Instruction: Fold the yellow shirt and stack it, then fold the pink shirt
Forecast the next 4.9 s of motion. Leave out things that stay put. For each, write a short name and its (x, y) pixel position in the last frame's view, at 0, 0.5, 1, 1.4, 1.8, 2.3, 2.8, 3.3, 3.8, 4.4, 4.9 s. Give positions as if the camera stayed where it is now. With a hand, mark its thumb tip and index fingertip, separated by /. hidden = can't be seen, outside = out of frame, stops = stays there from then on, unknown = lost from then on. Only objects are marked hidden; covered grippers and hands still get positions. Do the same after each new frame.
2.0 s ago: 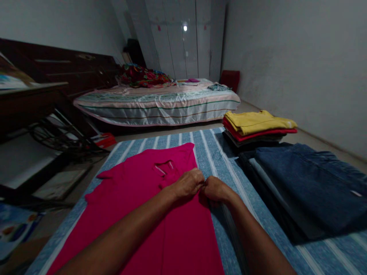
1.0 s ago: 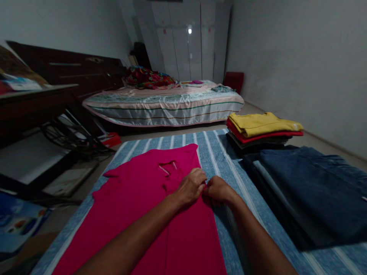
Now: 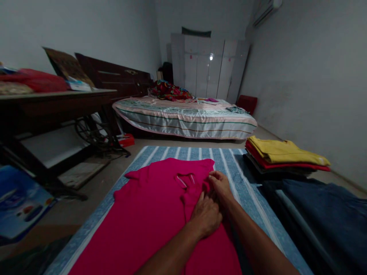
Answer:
pink shirt: (165, 209) (170, 199) (171, 196) stops
left hand: (223, 210)/(226, 196) (212, 184)/(212, 183) (211, 166)/(210, 165) (208, 165)/(206, 164) (213, 161)/(209, 162) (208, 160)/(205, 159) (210, 152)/(207, 155) (212, 156)/(211, 157) (212, 158)/(213, 156) (207, 158)/(210, 155) (209, 160)/(210, 157)

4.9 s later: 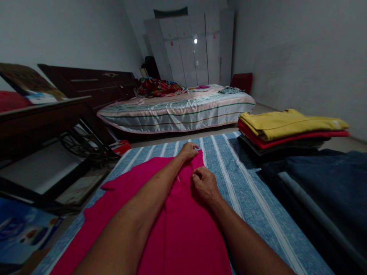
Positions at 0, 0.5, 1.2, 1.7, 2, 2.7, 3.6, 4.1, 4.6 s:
pink shirt: (155, 205) (155, 205) (155, 205) (155, 205) (155, 205) (155, 205) (154, 207) (154, 212) (154, 215)
right hand: (195, 176)/(191, 178) (195, 176)/(192, 178) (195, 176)/(191, 178) (195, 176)/(191, 178) (195, 176)/(192, 179) (195, 176)/(191, 179) (195, 176)/(192, 180) (198, 172)/(195, 175) (202, 168)/(202, 169)

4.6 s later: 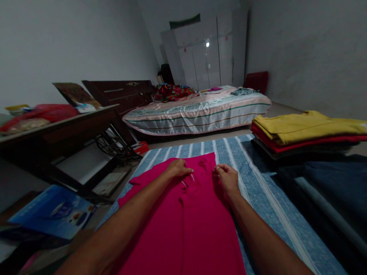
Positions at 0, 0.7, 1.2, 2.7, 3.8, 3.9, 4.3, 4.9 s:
right hand: (215, 168)/(215, 169) (220, 165)/(221, 166) (208, 171)/(207, 169) (201, 178)/(202, 180) (198, 183)/(208, 192) (201, 185)/(208, 191) (204, 180)/(207, 183) (206, 178)/(206, 181)

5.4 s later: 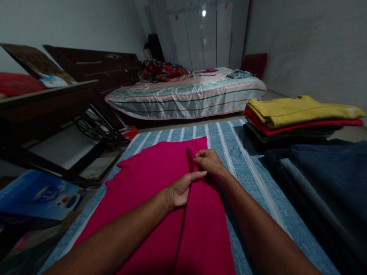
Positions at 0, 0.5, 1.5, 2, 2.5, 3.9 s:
pink shirt: (163, 194) (163, 193) (162, 190) (162, 188) (162, 186) (162, 184)
left hand: (206, 176)/(216, 180) (196, 160)/(207, 160) (193, 142)/(201, 147) (194, 138)/(201, 142) unknown
right hand: (197, 161)/(197, 164) (196, 161)/(196, 163) (193, 164)/(193, 167) (193, 165)/(194, 167) (193, 166)/(193, 170) (191, 165)/(189, 169)

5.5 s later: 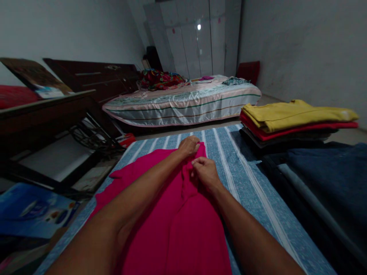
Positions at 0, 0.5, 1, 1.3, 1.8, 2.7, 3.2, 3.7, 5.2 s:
pink shirt: (157, 199) (158, 204) (159, 205) (159, 206) (160, 208) (161, 208) (161, 209) (159, 210) (158, 212)
left hand: (198, 146)/(199, 147) (197, 176)/(196, 173) (178, 174)/(179, 178) (165, 176)/(163, 178) (176, 177)/(181, 167) (159, 167)/(163, 167) (162, 171)/(168, 166) (167, 174)/(168, 176) (179, 212)/(183, 214)
right hand: (193, 164)/(192, 168) (202, 156)/(203, 159) unknown

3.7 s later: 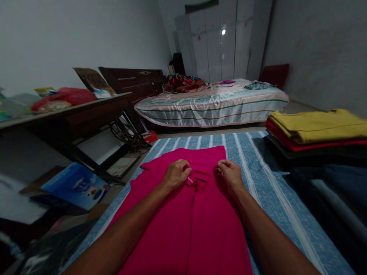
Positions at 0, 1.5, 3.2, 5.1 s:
left hand: (189, 170)/(190, 171) (201, 205)/(204, 208) (198, 172)/(202, 173) unknown

